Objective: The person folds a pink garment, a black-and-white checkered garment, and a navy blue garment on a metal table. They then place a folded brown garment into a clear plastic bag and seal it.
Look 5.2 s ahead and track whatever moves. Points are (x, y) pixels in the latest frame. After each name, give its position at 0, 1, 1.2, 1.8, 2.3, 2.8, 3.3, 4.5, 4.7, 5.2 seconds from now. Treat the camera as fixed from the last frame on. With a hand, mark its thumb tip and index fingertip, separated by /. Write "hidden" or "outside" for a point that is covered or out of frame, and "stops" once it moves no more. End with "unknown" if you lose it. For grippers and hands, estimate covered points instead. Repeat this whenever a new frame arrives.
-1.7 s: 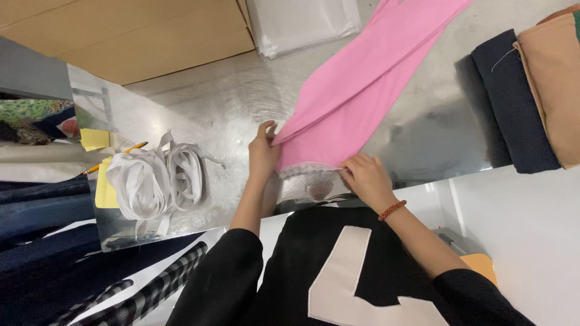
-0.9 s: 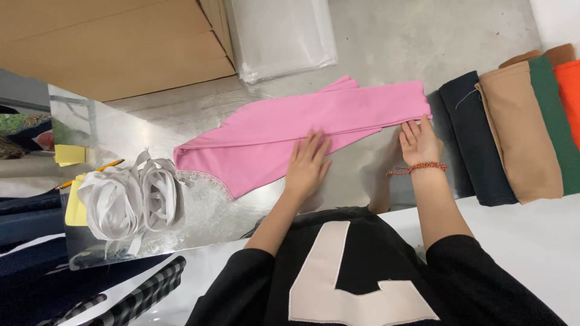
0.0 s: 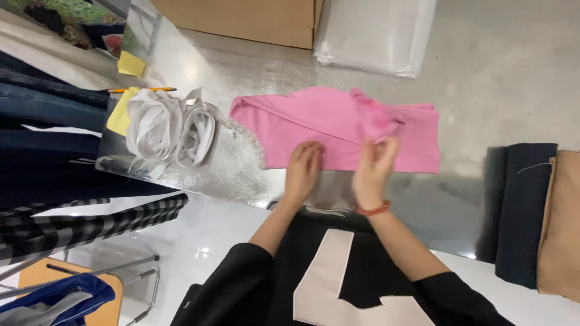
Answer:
pink garment: (335, 131) (366, 131) (379, 123) (388, 128) (385, 142) (386, 157) (385, 154) (398, 135) (399, 141) (401, 143)
left hand: (318, 153)/(323, 146) (317, 172)/(316, 142) (324, 171)/(324, 141) (288, 127)/(285, 112) (299, 188)/(301, 164) (311, 208)/(333, 202) (319, 194)/(322, 190) (330, 165)/(351, 159) (337, 163)/(352, 150) (350, 147)/(344, 144)
right hand: (371, 141)/(377, 142) (420, 144)/(427, 120) (439, 128)/(442, 104) (354, 172)/(359, 151) (378, 187)/(376, 183) (375, 224)/(379, 200) (359, 223)/(374, 202) (376, 194)/(378, 186) (391, 194)/(392, 187) (357, 184)/(372, 165)

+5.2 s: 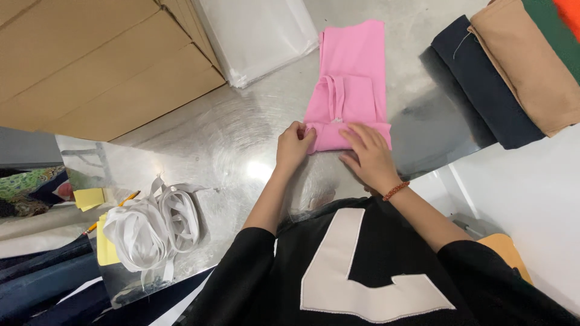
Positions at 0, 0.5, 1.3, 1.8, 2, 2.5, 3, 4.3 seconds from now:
pink garment: (350, 98) (350, 105) (348, 103) (344, 107) (341, 100) (339, 132) (331, 127) outside
left hand: (314, 131)/(309, 132) (339, 156)/(329, 125) (325, 124)/(308, 124) (334, 129)/(326, 114) (328, 112)/(320, 111) (322, 121)/(312, 108) (328, 134)/(323, 137) (527, 58)/(498, 47)
right hand: (341, 155)/(340, 131) (354, 144)/(358, 139) (333, 150)/(335, 126) (347, 123)/(350, 102) (336, 142)/(337, 110) (321, 136)/(336, 126) (329, 118)/(346, 115) outside

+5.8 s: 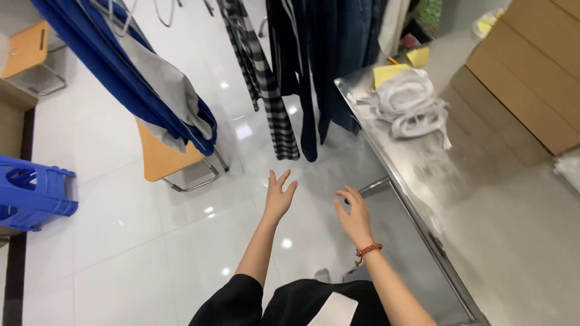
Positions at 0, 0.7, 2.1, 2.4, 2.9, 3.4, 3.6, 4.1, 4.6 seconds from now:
black-and-white checkered pants: (263, 77) (263, 77) (236, 64) (244, 104) (235, 128) (213, 142) (216, 144) (270, 141) (307, 154)
left hand: (297, 183)/(290, 171) (235, 6)/outside (208, 17)/(207, 13) (197, 16)/(195, 13) (177, 22)/(172, 16) (86, 97)/(91, 83) (79, 133)/(87, 116) (116, 172)/(125, 159) (246, 173)/(247, 167)
right hand: (336, 200)/(336, 193) (271, 3)/outside outside outside (225, 58)/(219, 44) (234, 73)/(231, 75) (219, 77)/(215, 77) (218, 94)/(234, 101) (237, 117)/(247, 123)

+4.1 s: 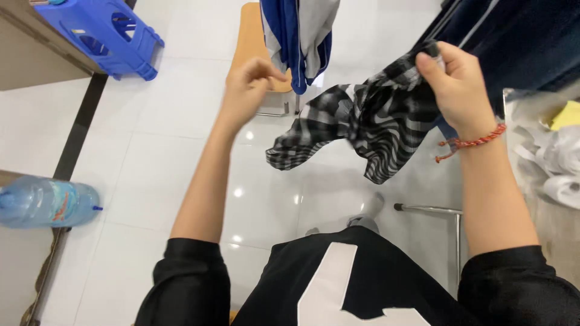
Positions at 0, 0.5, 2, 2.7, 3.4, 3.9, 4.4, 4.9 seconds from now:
black-and-white checkered pants: (376, 118) (403, 159) (340, 138) (371, 157) (382, 145) (383, 148) (375, 159) (425, 200)
left hand: (260, 87)/(278, 79) (373, 154)/(375, 146) (336, 95)/(330, 93) (327, 121)/(337, 120) (338, 127)/(350, 120) (345, 143)/(350, 138) (353, 132)/(345, 133) (422, 179)/(419, 170)
right hand: (419, 55)/(432, 74) (435, 99)/(439, 111) (367, 135)/(364, 126) (411, 107)/(403, 108) (419, 112)/(408, 107) (408, 115)/(404, 111) (414, 126)/(411, 125) (491, 202)/(508, 199)

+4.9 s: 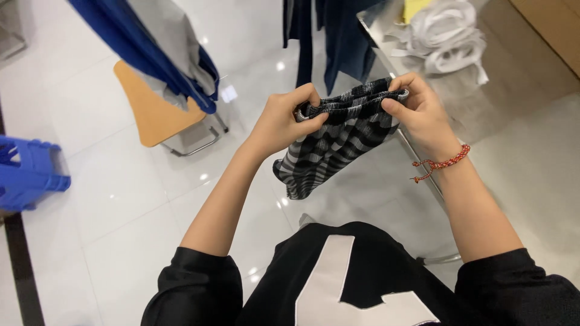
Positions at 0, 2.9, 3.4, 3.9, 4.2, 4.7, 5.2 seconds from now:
black-and-white checkered pants: (340, 131) outside outside outside outside outside outside
left hand: (322, 117)/(314, 111) (473, 180)/(473, 173) (510, 164)/(506, 164) (569, 146)/(556, 152) outside/(569, 150) outside outside

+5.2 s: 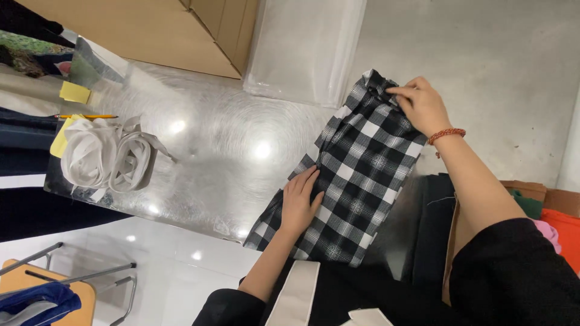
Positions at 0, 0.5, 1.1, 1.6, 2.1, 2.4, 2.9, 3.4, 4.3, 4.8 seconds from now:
black-and-white checkered pants: (344, 177) (341, 180) (340, 190) (334, 202) (336, 210) (329, 215) (318, 215) (315, 227) (314, 216) (316, 208)
left hand: (320, 192)/(318, 171) (317, 189)/(318, 170) (314, 190)/(318, 173) (323, 184)/(328, 158) (326, 173)/(324, 163) (314, 162)/(305, 161) (290, 178)/(289, 158) (291, 199)/(290, 198) (279, 185)/(287, 180) (288, 174)/(287, 173)
right hand: (397, 97)/(390, 93) (384, 116)/(387, 99) (372, 135)/(381, 118) (365, 157)/(366, 142) (356, 175)/(357, 173) (346, 202)/(344, 195) (354, 195)/(355, 188) (342, 215)/(362, 185) (342, 196)/(350, 197) (344, 181)/(348, 166)

